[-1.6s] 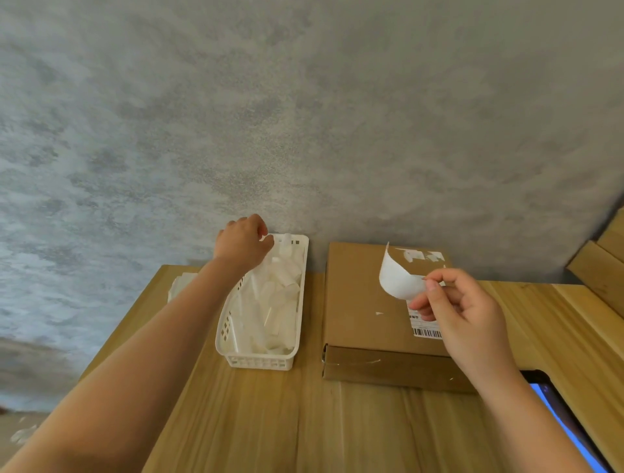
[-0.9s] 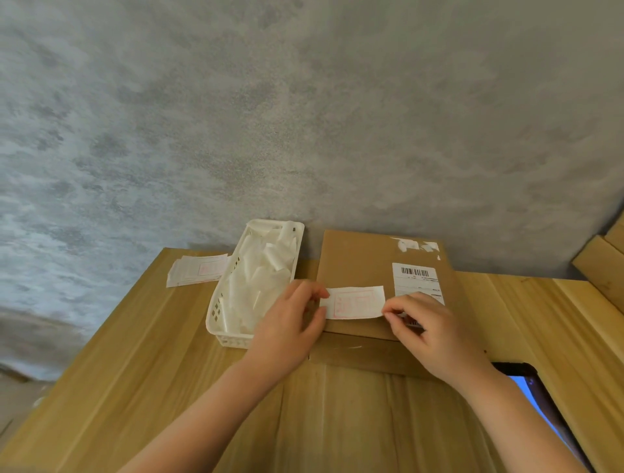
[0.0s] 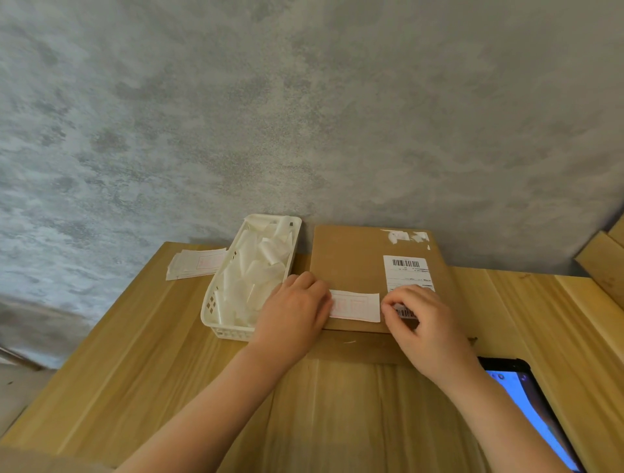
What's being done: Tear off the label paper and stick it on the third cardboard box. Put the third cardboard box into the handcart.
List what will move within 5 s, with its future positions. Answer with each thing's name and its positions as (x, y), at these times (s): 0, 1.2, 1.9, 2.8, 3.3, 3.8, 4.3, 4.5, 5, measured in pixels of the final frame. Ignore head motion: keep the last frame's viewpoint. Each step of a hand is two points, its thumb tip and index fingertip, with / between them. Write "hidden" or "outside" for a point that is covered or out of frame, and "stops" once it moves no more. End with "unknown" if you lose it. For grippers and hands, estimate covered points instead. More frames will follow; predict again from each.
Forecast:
white label with red stamp: (351, 306) (347, 305) (356, 327) outside outside outside outside outside outside
cardboard box with torn sticker patches: (375, 286) (386, 289) (404, 276) outside outside outside outside outside outside
left hand: (332, 296)/(327, 298) (305, 293)/(327, 297) (304, 286)/(346, 295) outside outside outside outside outside outside
right hand: (386, 310)/(381, 311) (463, 284)/(441, 286) (494, 261)/(461, 272) outside outside outside outside outside outside

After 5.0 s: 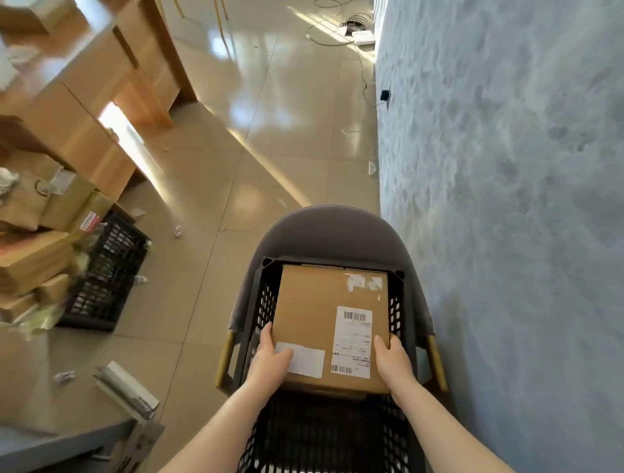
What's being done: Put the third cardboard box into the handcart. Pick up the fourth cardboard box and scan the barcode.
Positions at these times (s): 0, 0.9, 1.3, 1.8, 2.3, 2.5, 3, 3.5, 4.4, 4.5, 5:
cardboard box with torn sticker patches: (331, 327) (318, 330) (318, 330) hidden hidden hidden hidden hidden hidden hidden hidden
left hand: (287, 347)/(268, 321) (288, 396)/(302, 353) outside unknown
right hand: (378, 335)/(380, 332) (375, 447)/(407, 409) outside unknown

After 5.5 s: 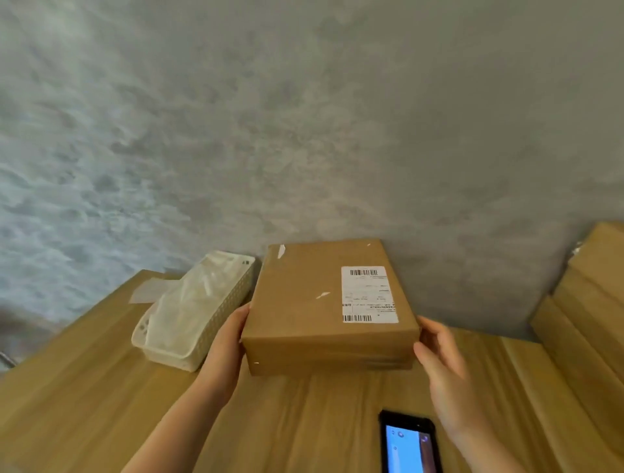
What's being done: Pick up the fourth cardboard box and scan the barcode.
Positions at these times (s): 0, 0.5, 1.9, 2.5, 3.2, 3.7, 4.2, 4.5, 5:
taped cardboard box with shipping label: (330, 302) (311, 330) stops
black handheld barcode scanner: (409, 450) (409, 450) (426, 405) (396, 390) (418, 411) (440, 470) (436, 469) outside outside
left hand: (248, 309)/(278, 308) (229, 330)/(248, 323) (250, 383)/(244, 346) (251, 382)/(245, 349) (250, 382)/(245, 348) (251, 384)/(246, 354) (231, 401)/(217, 356) (170, 371)/(180, 347) (131, 309)/(144, 292)
right hand: (414, 342)/(409, 320) (380, 389)/(376, 362) (386, 443)/(436, 436) (355, 419)/(404, 436) (376, 454)/(425, 461) outside outside/(439, 442) (290, 383)/(303, 354) (220, 314)/(228, 300)

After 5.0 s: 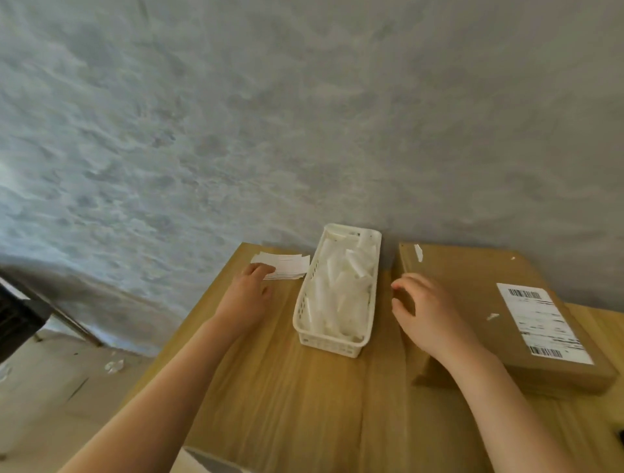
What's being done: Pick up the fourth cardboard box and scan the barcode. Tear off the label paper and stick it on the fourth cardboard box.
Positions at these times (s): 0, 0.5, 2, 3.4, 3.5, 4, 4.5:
white label with red stamp: (280, 264) (282, 265) (477, 303) (494, 306) (494, 306) (491, 305) (487, 294)
left hand: (266, 287)/(271, 267) (280, 274)/(283, 271) (449, 319)/(462, 313) (440, 297)/(446, 301) (440, 297)/(447, 303) (442, 300)/(447, 305) (447, 297)/(456, 305)
right hand: (392, 297)/(390, 280) (387, 300)/(388, 289) (495, 315)/(493, 307) (533, 296)/(519, 289) (534, 296)/(519, 288) (525, 295)/(515, 287) (513, 294)/(526, 275)

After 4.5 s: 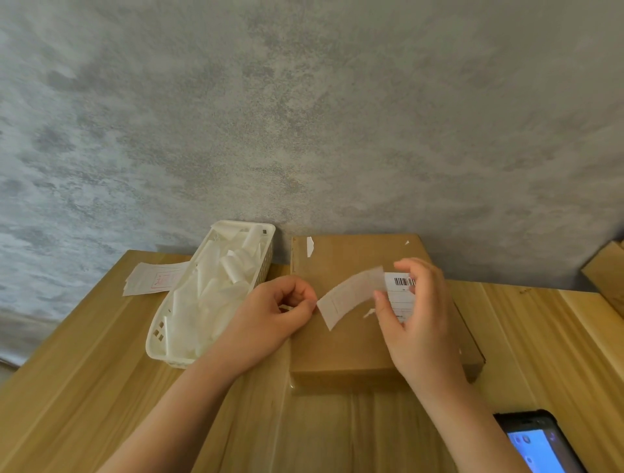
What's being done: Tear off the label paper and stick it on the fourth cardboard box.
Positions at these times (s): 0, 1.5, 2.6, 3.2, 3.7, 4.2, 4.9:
white label with red stamp: (350, 295) (324, 279) (324, 286) (328, 285) (329, 285) (317, 280) (301, 278)
left hand: (313, 301)/(317, 310) (318, 305)/(321, 314) (323, 310)/(330, 315) (323, 308)/(330, 314) (322, 307)/(330, 313) (325, 305)/(331, 311) (316, 313)/(322, 315)
right hand: (378, 290)/(393, 267) (325, 311)/(324, 308) (338, 310)/(334, 306) (339, 311)/(333, 307) (339, 310)/(332, 308) (330, 312)/(327, 304) (320, 312)/(321, 317)

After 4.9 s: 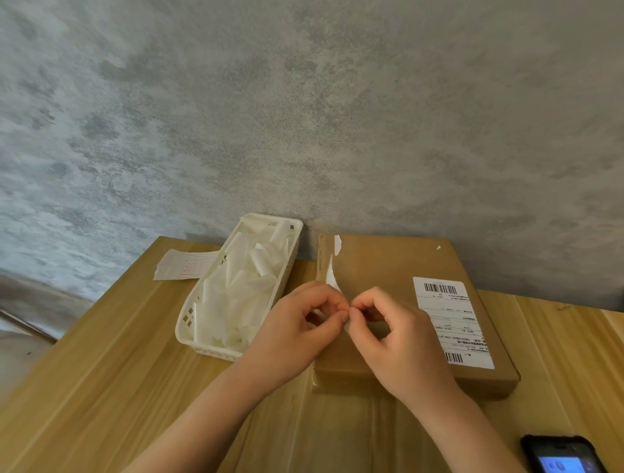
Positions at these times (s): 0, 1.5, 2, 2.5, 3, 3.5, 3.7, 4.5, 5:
white label with red stamp: (332, 277) (332, 266) (330, 266) (334, 267) (331, 265) (335, 265) (337, 266) (374, 275) (358, 273)
translucent label backing paper: hidden hidden hidden hidden hidden hidden hidden (257, 258) (306, 256)
left hand: (345, 313)/(352, 316) (349, 310)/(357, 315) (345, 313)/(357, 315) (349, 312)/(357, 315) (349, 315)/(355, 317) (348, 308)/(357, 307) (347, 306)/(357, 310) (257, 232)/(264, 249) (297, 254)/(310, 257)
right hand: (350, 313)/(351, 317) (351, 313)/(347, 311) (350, 316)/(347, 315) (354, 313)/(352, 315) (353, 316)/(350, 317) (352, 307)/(352, 308) (355, 306)/(350, 311) (396, 266)/(386, 268) (391, 268)/(381, 276)

